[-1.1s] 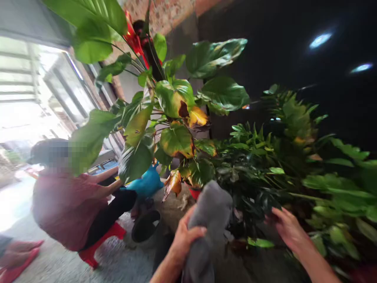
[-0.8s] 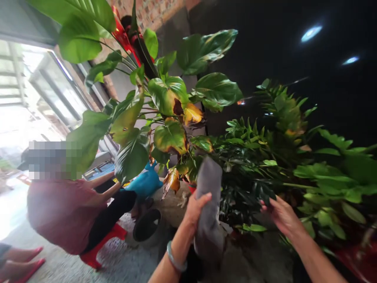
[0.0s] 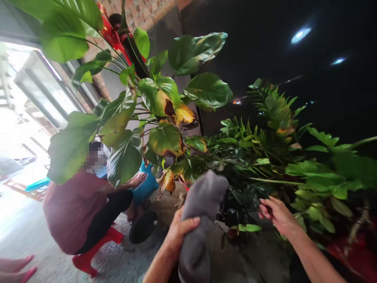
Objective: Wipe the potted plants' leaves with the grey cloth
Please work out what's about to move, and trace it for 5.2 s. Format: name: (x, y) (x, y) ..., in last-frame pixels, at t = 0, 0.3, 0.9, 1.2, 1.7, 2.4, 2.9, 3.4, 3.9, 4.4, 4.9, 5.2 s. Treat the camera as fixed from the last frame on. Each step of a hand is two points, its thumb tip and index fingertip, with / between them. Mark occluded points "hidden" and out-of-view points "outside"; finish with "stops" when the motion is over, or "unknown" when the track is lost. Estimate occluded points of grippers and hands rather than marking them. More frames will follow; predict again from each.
grey cloth: (200, 220) (214, 220) (227, 205) (233, 171) (233, 187) (220, 176) (217, 179) (193, 183) (188, 208) (203, 238) (215, 237) (210, 210)
left hand: (200, 219)/(201, 210) (220, 216)/(219, 209) (232, 212)/(229, 203) (229, 183)/(227, 173) (226, 195)/(227, 185) (222, 187)/(220, 181) (218, 188)/(217, 181) (192, 186)/(192, 181) (183, 196)/(183, 193) (204, 228)/(204, 223) (215, 231)/(213, 228) (213, 198)/(209, 197)
right hand: (256, 199)/(267, 207) (259, 193)/(265, 202) (263, 195)/(265, 198) (264, 194)/(266, 200) (265, 195)/(267, 200) (264, 197)/(266, 198) (264, 196)/(265, 198) (260, 200)/(266, 199) stops

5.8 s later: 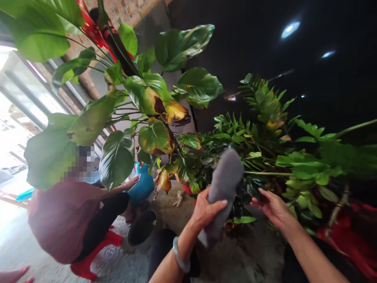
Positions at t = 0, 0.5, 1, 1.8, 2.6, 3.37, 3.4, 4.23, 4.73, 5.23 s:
grey cloth: (221, 193) (219, 179) (217, 172) (233, 224) (185, 175) (206, 224) (207, 228) (191, 203) (211, 209) (233, 200)
left hand: (227, 204)/(222, 198) (225, 186)/(222, 181) (218, 183)/(216, 179) (224, 239)/(224, 226) (189, 180)/(187, 178) (209, 223)/(205, 215) (210, 231)/(207, 222) (194, 196)/(190, 195) (213, 215)/(208, 206) (232, 216)/(226, 205)

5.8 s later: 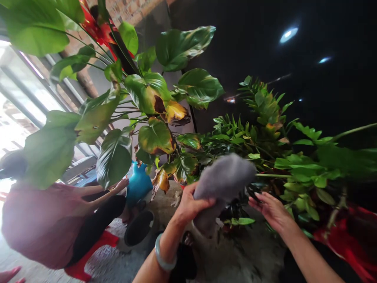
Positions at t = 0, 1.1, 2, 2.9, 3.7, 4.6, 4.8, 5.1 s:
grey cloth: (221, 186) (205, 185) (197, 228) (191, 181) (215, 219) (215, 170) (223, 218) (195, 179)
left hand: (217, 203)/(214, 193) (201, 202)/(199, 193) (201, 223)/(199, 218) (196, 188)/(191, 184) (219, 228)/(214, 218) (217, 191)/(215, 184) (223, 225)/(222, 215) (195, 185)/(194, 180)
right hand: (251, 194)/(261, 195) (247, 197)/(257, 199) (246, 199)/(254, 199) stops

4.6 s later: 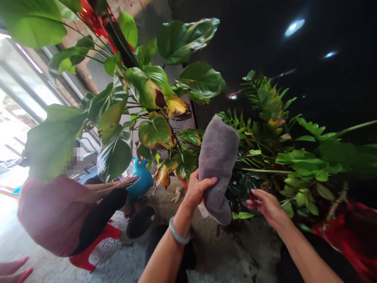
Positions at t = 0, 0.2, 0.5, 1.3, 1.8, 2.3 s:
grey cloth: (217, 165) (224, 212) (196, 174) (204, 215) (218, 191) (214, 171)
left hand: (218, 185)/(216, 179) (224, 218)/(222, 209) (196, 180)/(195, 175) (205, 198)/(201, 196) (221, 202)/(217, 194) (217, 183)/(213, 178)

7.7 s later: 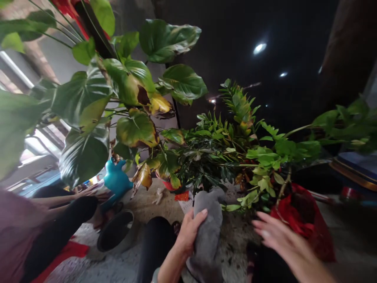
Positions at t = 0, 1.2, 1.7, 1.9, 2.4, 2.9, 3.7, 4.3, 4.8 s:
grey cloth: (206, 230) (236, 212) (225, 204) (224, 196) (204, 184) (198, 175) (196, 203) (193, 209) (193, 210)
left hand: (210, 214)/(210, 214) (181, 189)/(181, 190) (186, 188)/(186, 183) (180, 182)/(178, 178) (175, 179)/(175, 178) (175, 181)/(178, 174) (174, 184)/(179, 176) (175, 184)/(181, 178) (175, 184)/(181, 179)
right hand: (266, 228)/(260, 217) (235, 189)/(241, 174) (228, 184)/(235, 177) (224, 179)/(232, 173) (204, 178)/(209, 166) (199, 170)/(200, 157) (203, 198)/(193, 185) (205, 206)/(192, 193) (203, 206)/(190, 193)

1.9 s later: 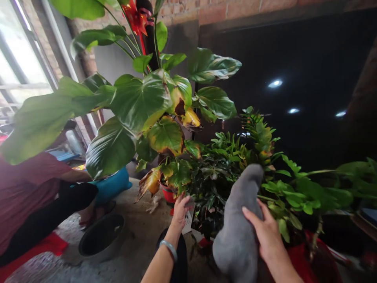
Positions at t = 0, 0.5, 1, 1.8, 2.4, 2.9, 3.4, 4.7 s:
grey cloth: (240, 226) (221, 207) (215, 195) (210, 226) (207, 233) (206, 235) (206, 225) (237, 220)
right hand: (245, 208)/(250, 202) (225, 201)/(227, 187) (219, 190)/(219, 176) (219, 223)/(208, 204) (220, 233)/(207, 214) (217, 232)/(204, 213) (213, 224)/(201, 208) (240, 207)/(239, 189)

